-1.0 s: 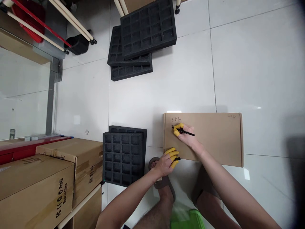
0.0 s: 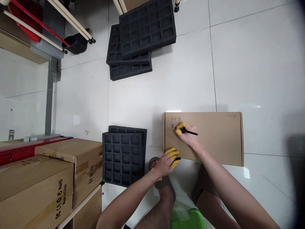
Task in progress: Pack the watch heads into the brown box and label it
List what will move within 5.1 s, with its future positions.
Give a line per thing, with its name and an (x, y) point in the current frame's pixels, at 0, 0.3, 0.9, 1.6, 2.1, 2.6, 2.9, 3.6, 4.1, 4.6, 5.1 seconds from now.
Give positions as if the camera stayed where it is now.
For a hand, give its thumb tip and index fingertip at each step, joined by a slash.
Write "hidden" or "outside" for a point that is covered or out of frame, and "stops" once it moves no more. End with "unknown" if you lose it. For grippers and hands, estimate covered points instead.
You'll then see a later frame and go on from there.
black marker pen: (187, 132) (188, 130) (193, 130) (194, 131) (192, 131) (194, 131) (199, 131) (200, 132) (202, 133) (183, 139) (183, 138)
right hand: (179, 129)/(178, 130) (180, 128)/(178, 128) (183, 127)/(181, 127) (184, 127)/(182, 126) (183, 128)/(182, 128) (185, 128)/(183, 129) (188, 127)/(186, 126) (190, 129)/(188, 129) (193, 128)/(191, 129) (176, 135)/(174, 135) (175, 134)/(174, 135)

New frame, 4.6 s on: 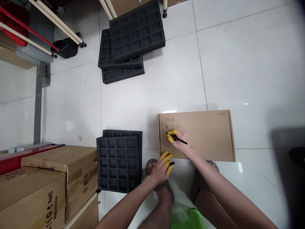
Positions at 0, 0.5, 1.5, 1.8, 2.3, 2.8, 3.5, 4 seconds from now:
black marker pen: (177, 139) (178, 138) (180, 136) (180, 137) (181, 137) (183, 136) (187, 137) (186, 138)
right hand: (170, 135)/(169, 135) (170, 134)/(169, 135) (172, 133)/(171, 135) (172, 134)/(171, 136) (173, 134)/(172, 136) (174, 133)/(174, 135) (177, 134)/(176, 134) (177, 134)/(177, 135)

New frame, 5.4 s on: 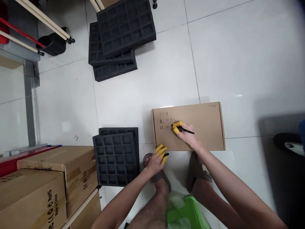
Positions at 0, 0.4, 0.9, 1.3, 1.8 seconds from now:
black marker pen: (183, 129) (185, 130) (187, 130) (205, 141) (212, 156)
black marker cap: (166, 155) (166, 155) (167, 155) (168, 153) (184, 151)
left hand: (166, 158)/(168, 153) (166, 158)/(168, 153) (165, 158)/(168, 152) (169, 158)/(169, 154) (184, 151)/(182, 149)
right hand: (175, 127)/(174, 129) (177, 128)/(176, 130) (178, 127)/(177, 129) (192, 142)/(190, 139) (202, 153)/(198, 148)

